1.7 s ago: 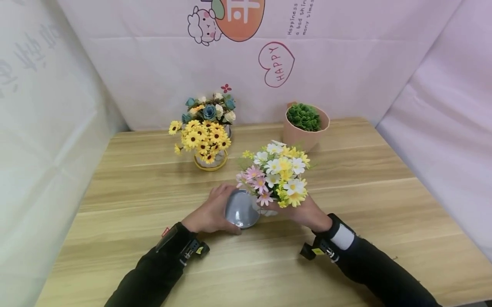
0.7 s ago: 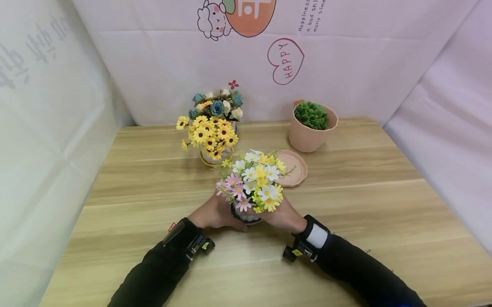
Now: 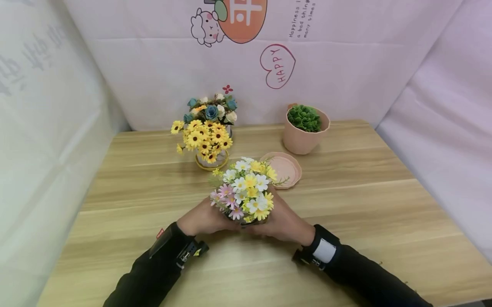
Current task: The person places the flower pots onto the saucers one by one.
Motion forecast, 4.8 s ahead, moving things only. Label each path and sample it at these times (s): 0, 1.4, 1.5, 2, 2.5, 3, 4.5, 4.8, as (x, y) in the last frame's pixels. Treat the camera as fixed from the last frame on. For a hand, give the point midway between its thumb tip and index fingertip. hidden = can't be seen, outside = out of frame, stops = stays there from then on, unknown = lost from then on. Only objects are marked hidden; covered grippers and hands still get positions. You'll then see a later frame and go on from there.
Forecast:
pot of white, yellow and pink daisies: (245, 194) (244, 174) (245, 172) (244, 163) (241, 158) (237, 155) (217, 142) (215, 140)
gray saucer: hidden (245, 199) (246, 197) (245, 188) (241, 183) (238, 181) hidden hidden
pot of yellow sunflowers: (206, 142) (206, 142) (206, 142) (206, 142) (204, 141) (197, 140) (175, 130) (172, 130)
yellow saucer: (211, 163) (211, 163) (211, 163) (211, 163) (210, 163) (204, 162) (184, 153) (182, 153)
left hand: (251, 207) (245, 190) (245, 188) (246, 180) (245, 174) (239, 171) (221, 157) (217, 155)
right hand: (246, 205) (249, 191) (249, 189) (250, 181) (247, 175) (243, 173) (226, 159) (225, 158)

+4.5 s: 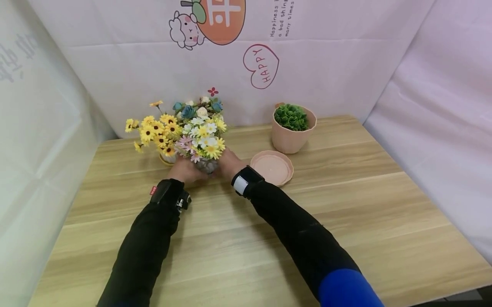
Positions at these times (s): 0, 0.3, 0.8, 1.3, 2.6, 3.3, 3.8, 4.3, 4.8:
pink saucer: (271, 168) (271, 168) (271, 168) (271, 168) (276, 169) (276, 169) (271, 175) (263, 182) (254, 192)
left hand: (209, 160) (205, 159) (205, 163) (203, 180) (274, 171) (273, 170) (267, 176) (260, 183) (250, 193)
right hand: (214, 162) (213, 161) (212, 160) (229, 153) (294, 137) stops

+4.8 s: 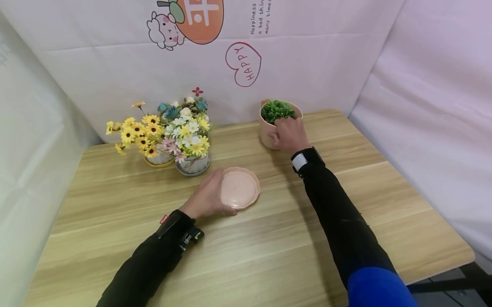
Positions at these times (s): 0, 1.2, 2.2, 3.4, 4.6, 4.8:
pink pot with green plant: (280, 125) (277, 133) (273, 145) (272, 165) (231, 183) (229, 185)
pink saucer: (238, 188) (231, 202) (230, 201) (230, 202) (224, 214) (222, 215)
left hand: (237, 191) (229, 203) (229, 202) (229, 203) (226, 192) (221, 189)
right hand: (279, 133) (277, 143) (275, 159) (274, 182) (238, 204) (235, 206)

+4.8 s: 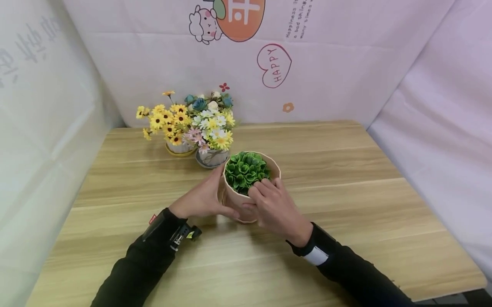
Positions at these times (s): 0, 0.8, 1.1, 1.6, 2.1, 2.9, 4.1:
pink pot with green plant: (251, 182) (253, 185) (253, 184) (257, 176) (261, 169) (264, 156) (265, 137)
pink saucer: (243, 211) (247, 215) (250, 214) (252, 206) (256, 197) (260, 180) (261, 160)
left hand: (242, 186) (248, 179) (249, 180) (253, 173) (261, 167) (265, 153) (260, 131)
right hand: (254, 204) (264, 184) (263, 182) (268, 176) (272, 169) (276, 155) (277, 135)

